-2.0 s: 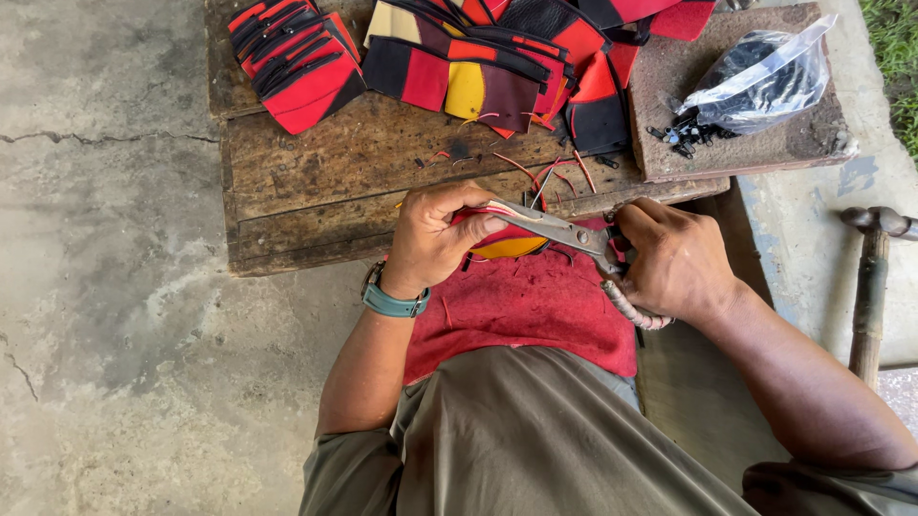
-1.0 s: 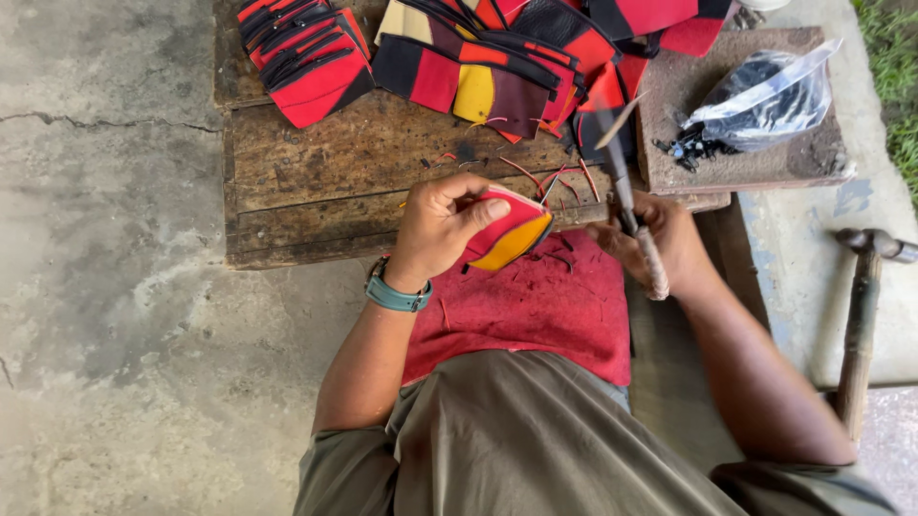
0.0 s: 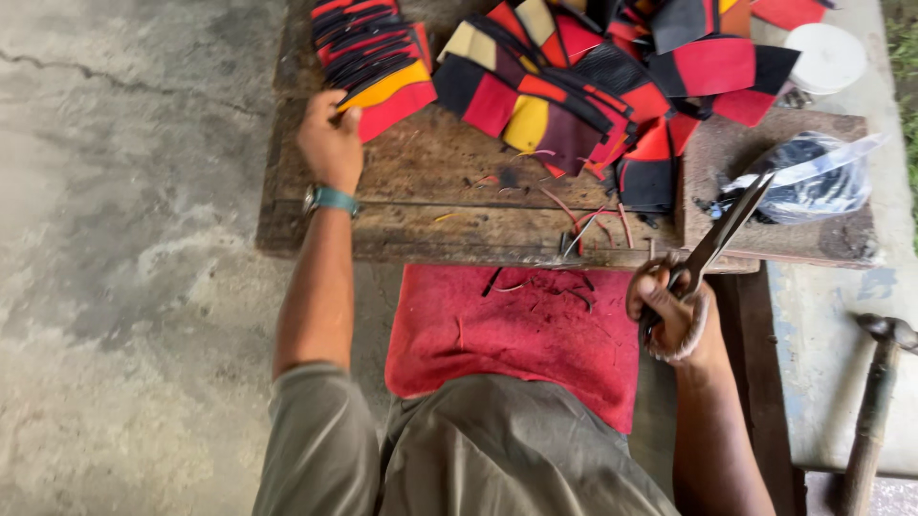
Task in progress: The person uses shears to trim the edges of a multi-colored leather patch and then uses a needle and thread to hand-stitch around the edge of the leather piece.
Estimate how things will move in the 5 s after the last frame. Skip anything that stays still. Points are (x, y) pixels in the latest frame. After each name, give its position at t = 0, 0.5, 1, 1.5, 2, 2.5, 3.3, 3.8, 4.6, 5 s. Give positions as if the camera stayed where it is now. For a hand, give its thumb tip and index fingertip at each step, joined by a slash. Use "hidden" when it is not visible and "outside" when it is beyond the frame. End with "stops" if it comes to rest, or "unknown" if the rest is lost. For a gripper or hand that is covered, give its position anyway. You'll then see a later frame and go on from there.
large metal shears with wrapped handles: (694, 267) (702, 285) (704, 228) (670, 230) (639, 224) (636, 242) (631, 257) (650, 270) (656, 253) (654, 273)
red and yellow leather pouch: (390, 100) (400, 138) stops
black, red, yellow and maroon leather piece: (514, 115) (514, 98) (636, 326) (591, 242) (591, 241) (591, 248) (591, 261) (608, 266) (594, 251) (597, 266)
left hand: (358, 102)/(340, 87) (548, 107)/(558, 95) (598, 335)/(605, 319) (563, 262)/(557, 260) (566, 269)/(553, 267) (571, 272)/(564, 264) (572, 255)/(554, 262) (594, 246)/(587, 238) (589, 285)/(585, 227) (584, 247)/(583, 246)
right hand: (643, 279)/(656, 295) (657, 297)/(662, 314) (633, 262)/(632, 264) (632, 253)/(623, 254) (609, 278)/(612, 265) (595, 279)/(598, 264) (582, 290)/(592, 260) (595, 300)/(614, 264) (612, 282)/(630, 274) (593, 296)/(626, 285)

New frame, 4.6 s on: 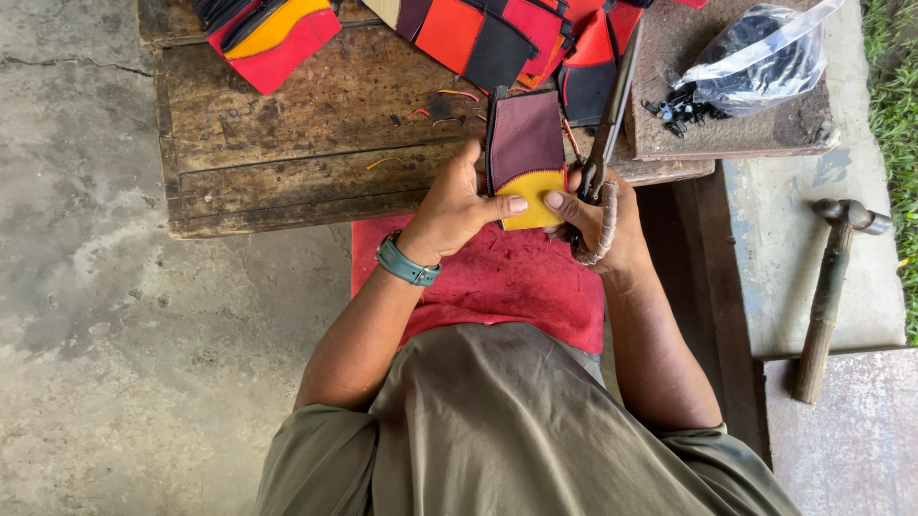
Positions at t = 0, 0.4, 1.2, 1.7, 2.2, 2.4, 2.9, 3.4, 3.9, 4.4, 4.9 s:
large metal shears with wrapped handles: (598, 158) (595, 180) (602, 182) (592, 169) (585, 162) (582, 163) (573, 176) (554, 226) (548, 230) (556, 229) (682, 40)
black, red, yellow and maroon leather piece: (528, 162) (532, 178) (540, 190) (529, 177) (533, 161) (536, 165) (522, 183) (458, 226) (457, 230) (458, 229) (447, 150)
left hand: (525, 201)/(518, 135) (518, 158)/(518, 158) (533, 166)/(537, 155) (513, 143)/(504, 157) (517, 202)/(498, 206) (521, 204)/(507, 204) (497, 150)/(506, 148) (488, 186)/(503, 162) (495, 195)/(511, 170) (495, 193)/(506, 164) (462, 139)/(458, 100)
right hand: (553, 195)/(572, 184) (533, 213)/(567, 197) (536, 222)/(549, 185) (531, 212)/(543, 188) (541, 194)/(552, 168) (530, 199)/(542, 184) (516, 227)/(527, 187) (529, 254)/(543, 253) (524, 253)/(544, 254) (534, 244)/(545, 257) (703, 94)/(720, 51)

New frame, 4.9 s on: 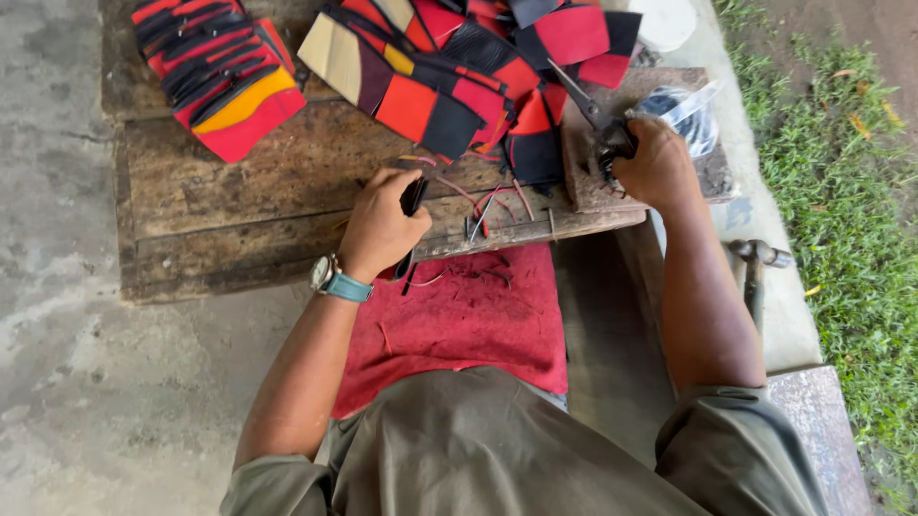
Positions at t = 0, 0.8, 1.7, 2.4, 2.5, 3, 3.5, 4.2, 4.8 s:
large metal shears with wrapped handles: (597, 116) (575, 134) stops
black, red, yellow and maroon leather piece: (409, 215) (417, 260) (457, 269) (476, 282) (475, 283) (466, 284) (484, 281) (480, 289) (472, 291)
small black zipper slider: hidden hidden hidden (493, 240) (493, 241) (487, 250) (489, 248) (497, 258) (494, 263)
left hand: (422, 205)/(416, 172) (433, 219)/(425, 204) (455, 240)/(454, 237) (489, 254)/(485, 249) (487, 249)/(483, 244) (482, 255)/(477, 250) (486, 257)/(482, 252) (489, 269)/(485, 264) (489, 275)/(483, 268)
right hand: (621, 156)/(627, 123) (501, 329)/(490, 310) (534, 208)/(543, 198) (503, 242)/(509, 229) (503, 243)/(506, 230) (496, 254)/(496, 242) (500, 253)/(502, 239) (505, 253)/(520, 230) (503, 256)/(522, 234)

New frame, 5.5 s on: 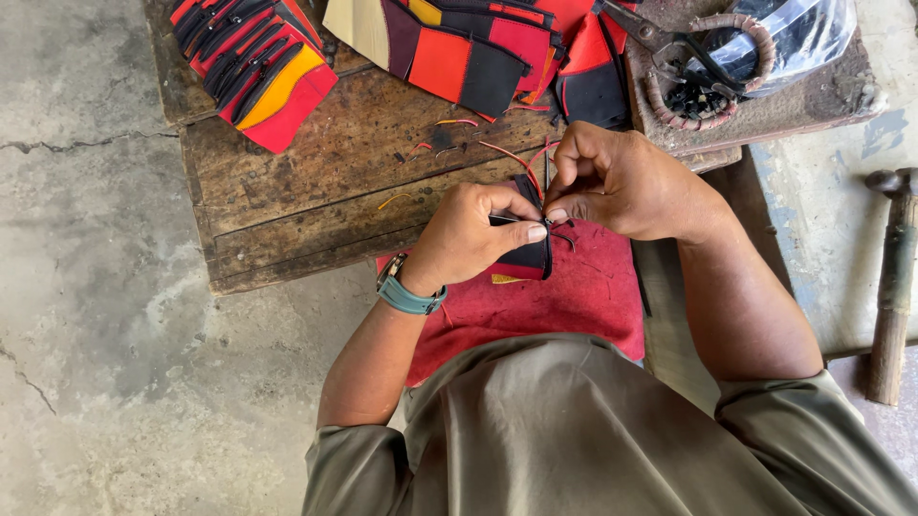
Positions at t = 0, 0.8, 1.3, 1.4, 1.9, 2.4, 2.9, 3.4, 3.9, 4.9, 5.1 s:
black, red, yellow and maroon leather piece: (524, 249) (468, 192) (545, 298) (546, 300) (541, 305) (548, 289) (553, 299) (553, 308) (559, 301) (566, 291) (562, 265)
small black zipper slider: (546, 221) (319, 97) (531, 237) (533, 245) (539, 262) (548, 235) (552, 240) (553, 242) (559, 234) (547, 227) (544, 225)
left hand: (541, 233)/(535, 222) (336, 118)/(335, 107) (517, 239)/(527, 237) (519, 250)/(527, 247) (529, 266)/(534, 259) (530, 246)/(533, 241) (535, 252)/(536, 244) (536, 245)/(538, 246) (541, 233)/(542, 237) (525, 209)/(526, 206) (525, 200)/(532, 198)
right hand: (555, 213)/(572, 184) (577, 190)/(570, 176) (559, 249)/(551, 217) (557, 261)/(542, 217) (553, 281)/(524, 237) (563, 245)/(549, 213) (569, 248)/(559, 215) (567, 250)/(559, 219) (572, 239)/(563, 216) (567, 247)/(576, 241) (560, 243)/(576, 234)

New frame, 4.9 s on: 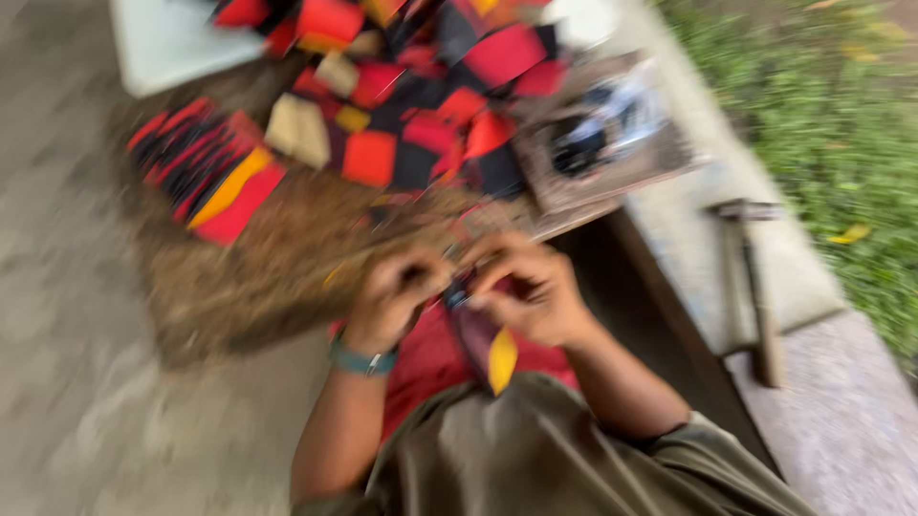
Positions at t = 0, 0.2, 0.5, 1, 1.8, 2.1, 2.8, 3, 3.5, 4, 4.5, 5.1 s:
black, red, yellow and maroon leather piece: (483, 338) (473, 316) (471, 320) (472, 309) (442, 288) (474, 301) (455, 316) (451, 299) stops
small black zipper slider: (456, 287) (453, 286) (452, 288) (453, 273) (458, 280) (456, 266) (451, 234) (464, 257) (459, 261) stops
left hand: (438, 278)/(440, 277) (436, 270)/(442, 268) (434, 268)/(439, 268) (445, 271)/(446, 285) (400, 241)/(410, 246) (463, 265)/(461, 259) (466, 294)/(466, 283) (448, 270)/(452, 266) (457, 271)/(455, 265) (456, 271)/(453, 263) (457, 275)/(452, 272) (452, 270)/(455, 261)
right hand: (474, 300)/(479, 293) (467, 297)/(476, 287) (462, 298)/(473, 289) (460, 274)/(470, 269) (471, 283)/(471, 267) (472, 259)/(471, 249) (459, 237)/(467, 232) (475, 259)/(479, 251) (467, 264)/(466, 255) (474, 260)/(480, 243) (469, 265)/(473, 252) (471, 264)/(478, 250)

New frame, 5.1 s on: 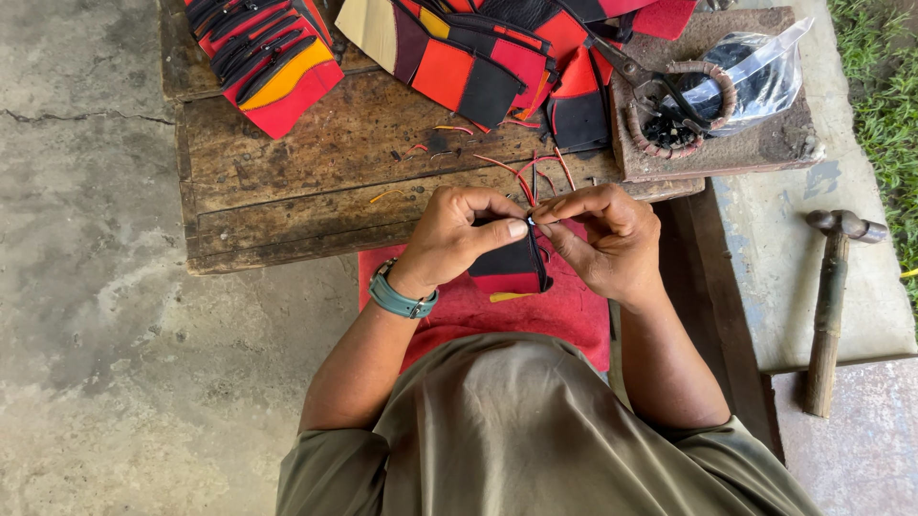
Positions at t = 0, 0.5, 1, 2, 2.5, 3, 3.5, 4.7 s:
black, red, yellow and maroon leather piece: (508, 262) (473, 231) (521, 295) (532, 319) (532, 320) (531, 321) (531, 317) (538, 339)
small black zipper slider: (529, 219) (448, 163) (493, 223) (521, 270) (524, 274) (525, 278) (534, 268) (541, 287)
left hand: (521, 229)/(524, 219) (433, 168)/(433, 160) (479, 228)/(488, 226) (511, 277)/(520, 275) (510, 279)/(514, 279) (513, 283)/(521, 281) (519, 278)/(521, 266) (528, 286)/(529, 282)
right hand: (545, 227)/(561, 214) (541, 266)/(539, 253) (565, 238)/(553, 230) (539, 289)/(515, 245) (537, 288)/(514, 248) (542, 288)/(519, 261) (552, 278)/(538, 251) (550, 283)/(542, 272)

